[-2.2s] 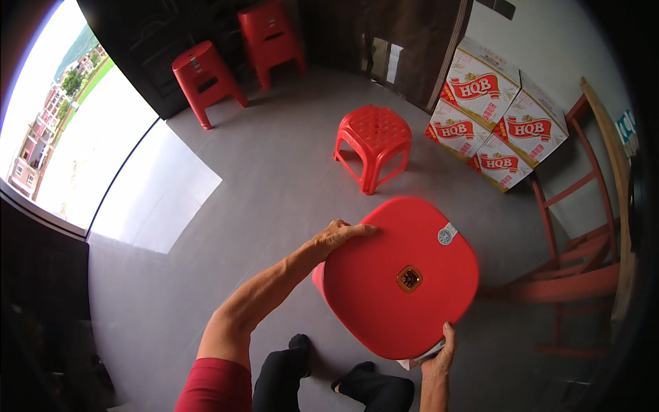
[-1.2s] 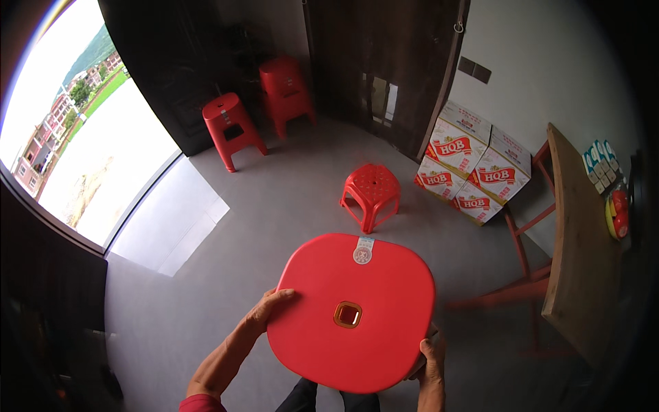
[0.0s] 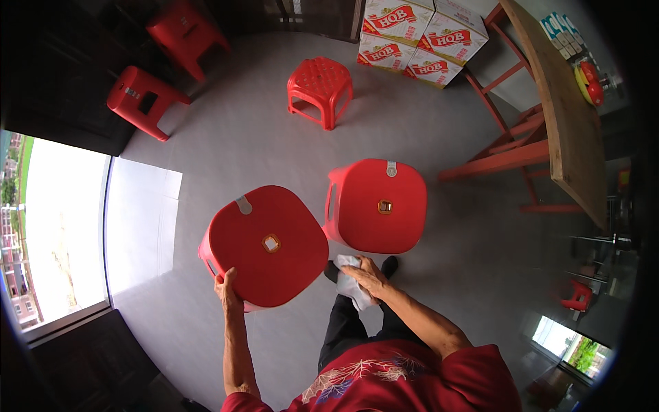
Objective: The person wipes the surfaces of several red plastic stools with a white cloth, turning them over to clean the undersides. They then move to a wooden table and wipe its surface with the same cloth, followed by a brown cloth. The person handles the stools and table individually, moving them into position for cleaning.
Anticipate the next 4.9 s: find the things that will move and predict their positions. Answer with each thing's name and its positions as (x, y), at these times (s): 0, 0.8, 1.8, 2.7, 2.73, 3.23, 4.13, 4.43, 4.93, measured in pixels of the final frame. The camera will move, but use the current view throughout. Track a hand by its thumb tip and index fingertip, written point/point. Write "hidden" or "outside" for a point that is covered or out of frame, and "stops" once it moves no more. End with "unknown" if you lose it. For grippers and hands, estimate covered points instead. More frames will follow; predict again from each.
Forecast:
red plastic stool with sticker: (378, 206) (378, 206) (377, 207) (375, 212) (374, 213) (375, 208) (372, 196) (376, 190) (377, 194)
white cloth: (353, 283) (376, 239) (409, 162) (393, 175) (392, 177) (379, 172) (332, 192) (345, 179) (404, 214)
left hand: (230, 269)/(229, 268) (237, 280)/(242, 273) (334, 207)/(319, 206) (365, 198)/(333, 199) (364, 199)/(333, 201) (366, 206)/(331, 205) (370, 198)/(329, 190) (360, 197)/(320, 186) (349, 194)/(331, 191)
right hand: (343, 269)/(348, 265) (375, 240)/(383, 228) (402, 183)/(407, 166) (395, 179)/(392, 179) (393, 180)/(391, 181) (385, 176)/(381, 177) (337, 188)/(335, 194) (351, 197)/(342, 194) (409, 236)/(398, 225)

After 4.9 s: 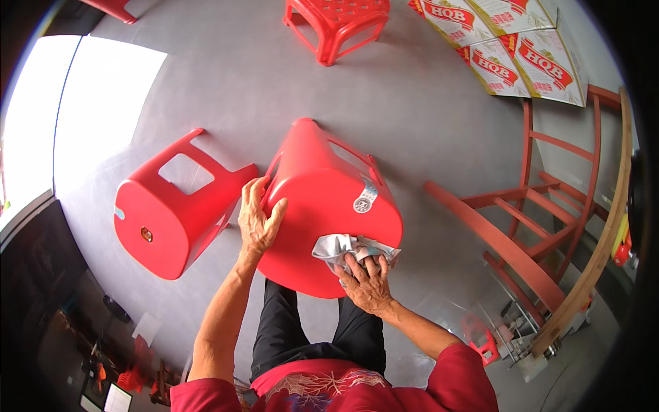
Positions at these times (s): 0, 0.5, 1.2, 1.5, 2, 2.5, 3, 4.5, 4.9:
red plastic stool with sticker: (327, 216) (301, 226) (301, 226) (306, 223) (329, 218) (347, 205) (441, 122) (463, 81) (463, 81)
white cloth: (353, 250) (288, 169) (280, 252) (361, 193) hidden hidden hidden (452, 162) (344, 222)
left hand: (287, 200)/(266, 179) (219, 213)/(236, 209) (222, 240)/(231, 237) (253, 224)/(250, 210) (289, 223)/(270, 192) (309, 194)/(275, 170) (449, 80)/(412, 67) (266, 204)/(250, 194) (180, 251)/(163, 258)
right hand: (343, 279)/(336, 265) (280, 196)/(277, 183) (290, 281)/(284, 273) (344, 232)/(345, 211) (383, 241)/(369, 234) (399, 222)/(385, 211) (464, 157)/(456, 146) (447, 170)/(445, 157) (342, 217)/(339, 204)

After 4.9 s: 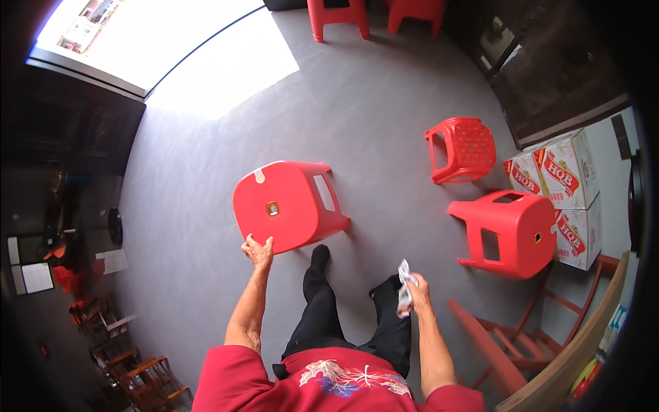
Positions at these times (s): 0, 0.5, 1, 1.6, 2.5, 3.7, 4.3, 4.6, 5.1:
red plastic stool with sticker: (285, 206) (285, 212) (288, 216) (437, 288) (562, 270) (522, 244) (527, 236) (536, 248) (536, 248)
white cloth: (406, 287) (324, 189) (330, 215) (432, 383) (551, 336) hidden (516, 279) (521, 287) outside
left hand: (273, 238)/(251, 233) (256, 219)/(257, 221) (249, 217)/(255, 217) (353, 267)/(362, 234) (562, 235)/(549, 220) (528, 221)/(511, 211) (518, 203)/(510, 197) (514, 207)/(510, 201) (507, 177)/(498, 174)
right hand: (408, 283)/(408, 275) (309, 203)/(331, 191) (306, 216)/(334, 211) (400, 372)/(448, 363) (557, 321)/(554, 321) (530, 285)/(523, 291) (519, 279)/(518, 281) (525, 297)/(524, 297) (502, 410)/outside

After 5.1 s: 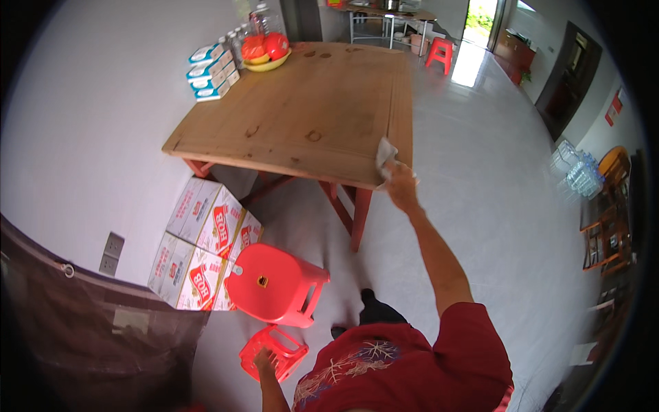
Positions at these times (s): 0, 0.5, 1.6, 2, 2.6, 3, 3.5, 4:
white cloth: (386, 160) (369, 165) (368, 88) (352, 97) (355, 120) (323, 91) (323, 111) (329, 128)
left hand: (260, 347)/(263, 348) (323, 211)/(313, 206) (360, 174)/(343, 161) (357, 179)/(341, 162) (352, 172)/(331, 160) (358, 174)/(334, 161) stops
right hand: (380, 181)/(382, 165) (365, 193)/(365, 176) (368, 104)/(366, 92) (361, 117)/(352, 104) (378, 137)/(363, 126) (335, 106)/(325, 97) (344, 128)/(328, 120) (357, 136)/(341, 133)

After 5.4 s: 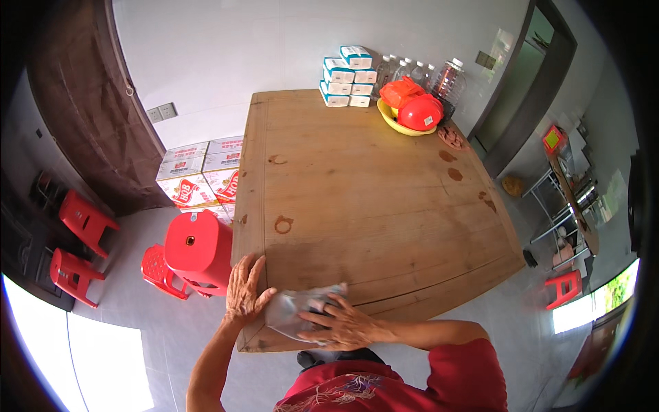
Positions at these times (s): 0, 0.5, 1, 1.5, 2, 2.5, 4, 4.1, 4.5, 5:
white cloth: (301, 310) (284, 243) (265, 135) (260, 173) (251, 303) (383, 281) (444, 160) (450, 163) (479, 194) (354, 236)
right hand: (323, 346)/(300, 333) (304, 277)/(284, 261) (258, 159)/(257, 145) (252, 205)/(249, 185) (252, 335)/(238, 319) (370, 316)/(372, 297) (428, 173)/(434, 162) (434, 175)/(440, 164) (459, 200)/(468, 191) (333, 271)/(333, 249)

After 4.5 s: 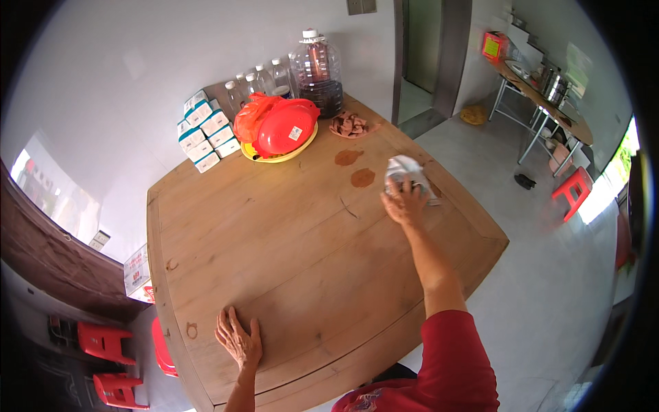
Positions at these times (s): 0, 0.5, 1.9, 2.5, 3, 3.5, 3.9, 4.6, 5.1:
white cloth: (408, 176) (255, 315) (453, 190) (475, 237) (398, 170) (351, 165) (423, 246) (383, 188) (356, 153)
left hand: (253, 323)/(231, 310) (238, 311)/(231, 297) (382, 276)/(367, 257) (397, 271)/(378, 254) (397, 278)/(378, 261) (391, 281)/(373, 266) (380, 283)/(357, 278) (442, 263)/(420, 267) (455, 266)/(432, 271)
right hand: (384, 197)/(391, 180) (254, 352)/(239, 336) (450, 214)/(449, 196) (478, 274)/(473, 259) (409, 199)/(397, 186) (359, 195)/(346, 182) (447, 272)/(433, 268) unknown

